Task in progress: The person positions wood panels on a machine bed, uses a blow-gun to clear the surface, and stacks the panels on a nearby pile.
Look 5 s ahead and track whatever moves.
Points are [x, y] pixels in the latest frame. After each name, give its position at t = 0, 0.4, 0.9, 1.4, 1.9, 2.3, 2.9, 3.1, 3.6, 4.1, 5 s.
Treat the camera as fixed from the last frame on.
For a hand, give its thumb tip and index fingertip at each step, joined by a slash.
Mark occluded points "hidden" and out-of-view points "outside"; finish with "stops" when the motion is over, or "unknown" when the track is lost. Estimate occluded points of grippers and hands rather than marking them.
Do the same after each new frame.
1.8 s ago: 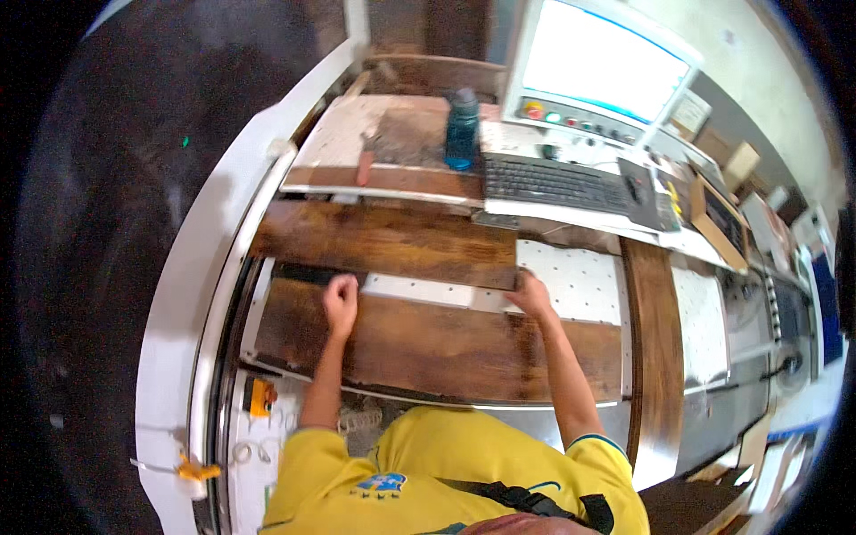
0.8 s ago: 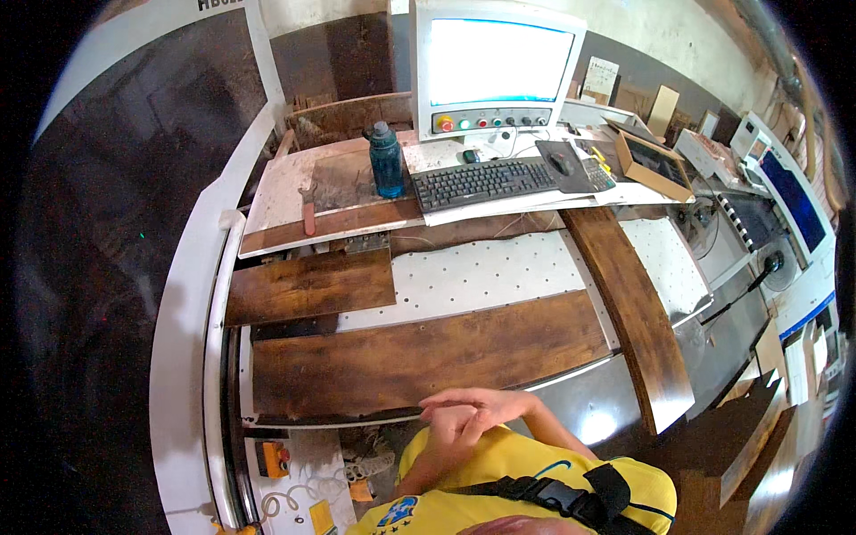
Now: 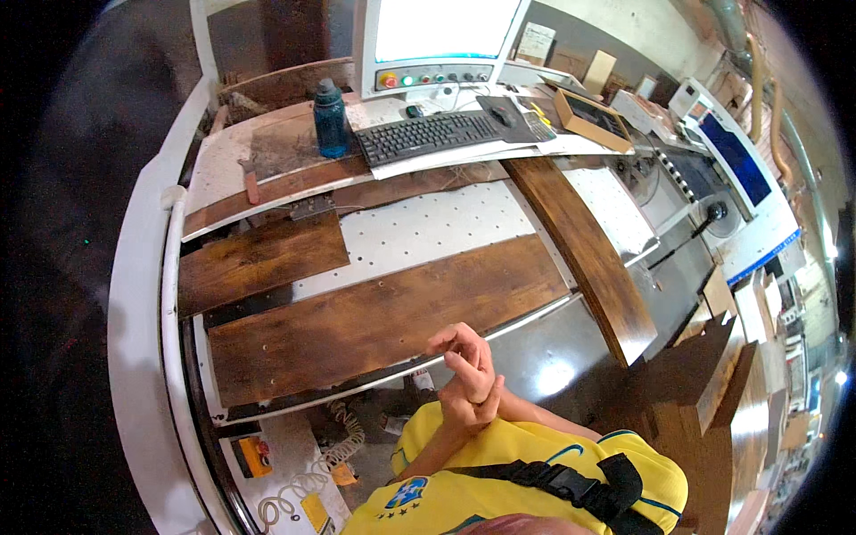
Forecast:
left hand: [500, 381]/[467, 346] [496, 384]/[456, 346] [490, 317]/[469, 296] [482, 302]/[462, 290] [502, 307]/[469, 286] [502, 354]/[495, 324] [506, 343]/[488, 310] [518, 318]/[508, 302] [509, 297]/[508, 285] [518, 301]/[511, 284] [501, 302]/[494, 288]
right hand: [447, 358]/[434, 344] [433, 364]/[429, 346] [494, 305]/[492, 283] [479, 348]/[468, 316] [491, 345]/[484, 329] [487, 349]/[498, 367] [494, 341]/[504, 357] [521, 298]/[518, 325] [498, 313]/[467, 315] [497, 312]/[465, 314] [504, 301]/[471, 308]

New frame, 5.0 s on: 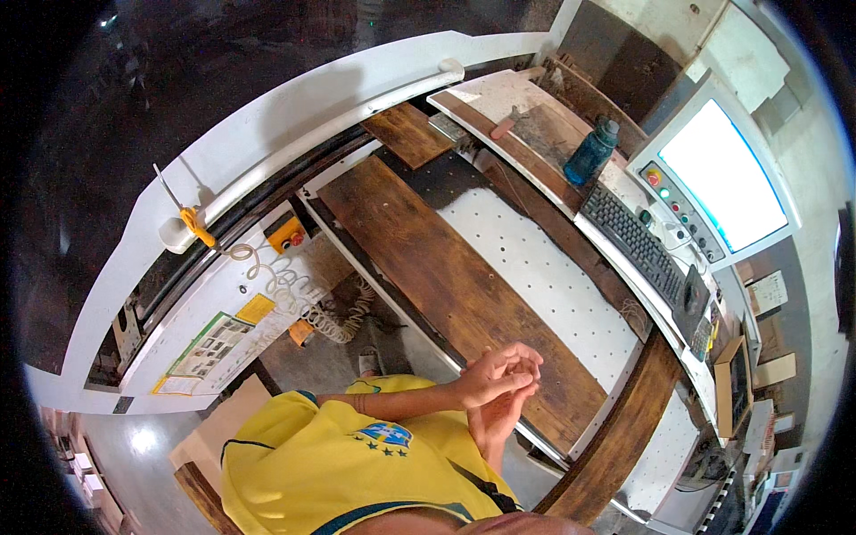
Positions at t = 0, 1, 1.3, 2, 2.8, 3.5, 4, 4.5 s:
left hand: [529, 376]/[539, 364] [524, 365]/[525, 382] [523, 362]/[522, 381] [525, 372]/[523, 391] [510, 411]/[512, 406] [511, 410]/[509, 412] [512, 415]/[508, 414] [500, 426]/[507, 413]
right hand: [532, 381]/[511, 356] [518, 376]/[506, 356] [530, 381]/[513, 356] [525, 384]/[517, 355] [555, 389]/[544, 371] [552, 393]/[541, 373] [551, 392]/[539, 373] [540, 409]/[520, 367]

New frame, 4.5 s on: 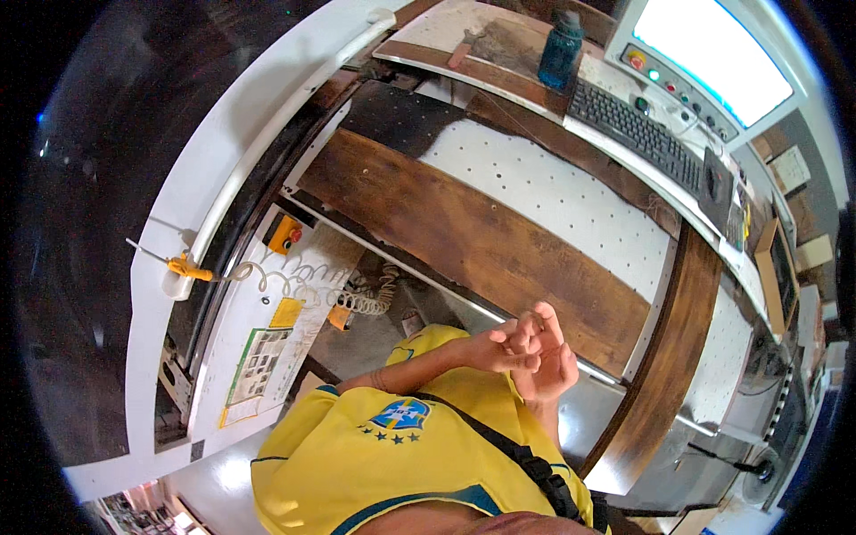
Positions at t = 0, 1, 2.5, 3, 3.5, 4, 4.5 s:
dark brown wood-grain panel: hidden [536, 166] [536, 166] [515, 158] [523, 178] [526, 226] [498, 253]
left hand: [536, 368]/[542, 352] [551, 356]/[569, 342] [574, 324]/[571, 299] [547, 328]/[553, 323] [510, 299]/[514, 293] [505, 265]/[502, 278] [506, 323]/[503, 337]
right hand: [569, 347]/[538, 303] [591, 337]/[561, 317] [639, 278]/[625, 279] [644, 218]/[660, 222] [652, 245]/[659, 247] [657, 334]/[668, 333] [659, 336]/[669, 331]

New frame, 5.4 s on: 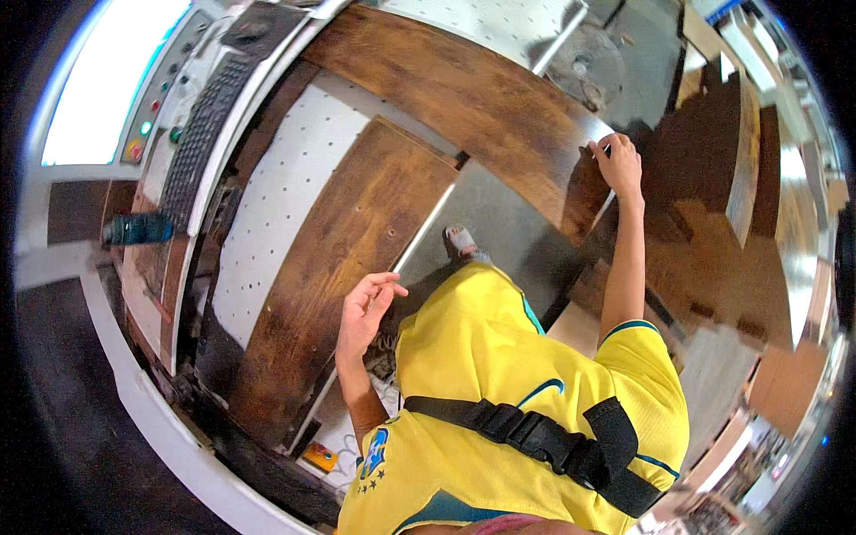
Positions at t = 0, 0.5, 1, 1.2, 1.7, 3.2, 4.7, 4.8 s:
dark brown wood-grain panel: [475, 107] [511, 130] [524, 151] [498, 157] [280, 387] [209, 319] [227, 303] [226, 303]
left hand: [390, 287]/[396, 278] [428, 200]/[430, 194] [488, 162]/[488, 176] [501, 206]/[502, 207] [373, 330]/[388, 323] [244, 330]/[239, 347] [246, 351]/[248, 374] [246, 350]/[243, 368]
right hand: [592, 145]/[606, 139] [587, 217]/[600, 219] [671, 290]/[689, 291] [700, 294]/[710, 288] [641, 178]/[637, 150] [314, 187]/[306, 158] [304, 211]/[281, 195] [304, 210]/[282, 195]

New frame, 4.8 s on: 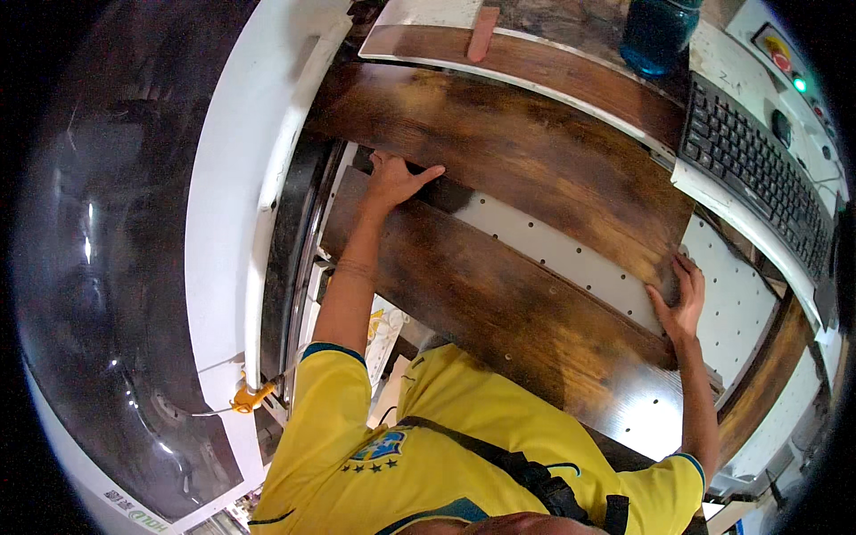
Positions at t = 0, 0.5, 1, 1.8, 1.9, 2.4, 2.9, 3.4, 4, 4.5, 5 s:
dark brown wood-grain panel: [502, 310] [502, 310] [502, 310] [502, 310] [502, 310] [502, 310] [502, 310] [502, 310] [502, 310] [502, 310] [526, 293]
dark brown wood-grain panel: [515, 158] [518, 152] [517, 153] [459, 214] [375, 207] stops
yellow air blow-gun: [250, 397] [250, 397] [250, 397] [250, 397] [250, 397] [250, 397] [371, 348] [474, 380] [246, 384] [249, 391] [249, 391]
left hand: [441, 176]/[405, 158] [440, 175]/[408, 153] [439, 173]/[407, 153] [486, 212]/[465, 210] [478, 268]/[477, 242] [256, 394]/[237, 398] [362, 354]/[362, 339] [466, 389]/[459, 373] [245, 384]/[250, 361] [291, 347]/[270, 347] [376, 224]/[348, 206]
right hand: [653, 287]/[674, 260] [653, 284]/[675, 264] [650, 286]/[673, 277] [658, 257]/[679, 248] [667, 263]/[686, 250] [722, 376]/[728, 389] [719, 380]/[728, 389] [720, 380]/[729, 386] [715, 383]/[728, 388] [712, 385]/[727, 390] [693, 412]/[698, 414]

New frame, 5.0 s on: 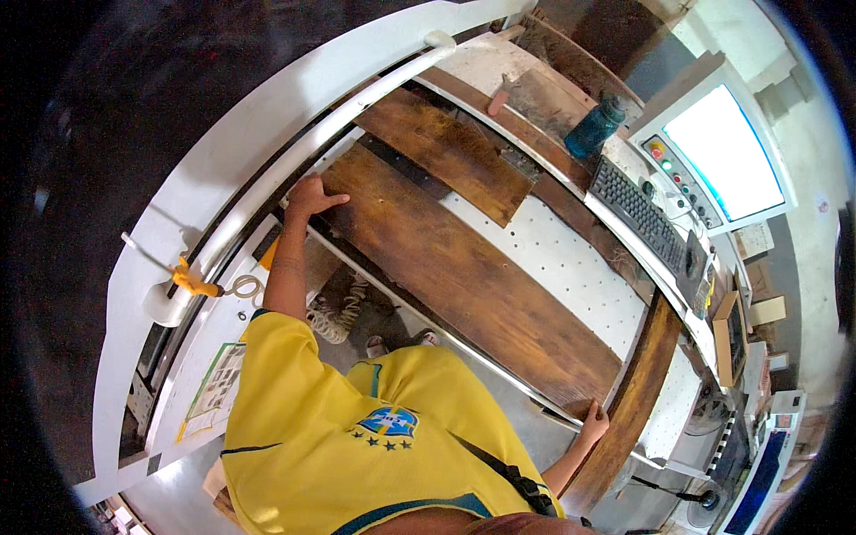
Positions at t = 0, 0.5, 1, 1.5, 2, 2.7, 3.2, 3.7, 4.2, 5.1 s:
left hand: [346, 200]/[318, 179] [319, 224]/[320, 182] [312, 218]/[315, 179] [315, 217]/[316, 180] [388, 281]/[389, 278] [459, 377]/[458, 368] [471, 385]/[471, 377] [526, 380]/[528, 374] [558, 367]/[551, 364] [543, 363]/[530, 362]
right hand: [595, 398]/[597, 406] [581, 420]/[598, 411] [585, 418]/[595, 417] [584, 416]/[594, 416] [543, 397]/[544, 393] [512, 364]/[501, 377] [525, 375]/[512, 388] [577, 373]/[564, 384] [559, 380]/[563, 370] [536, 390]/[540, 369]

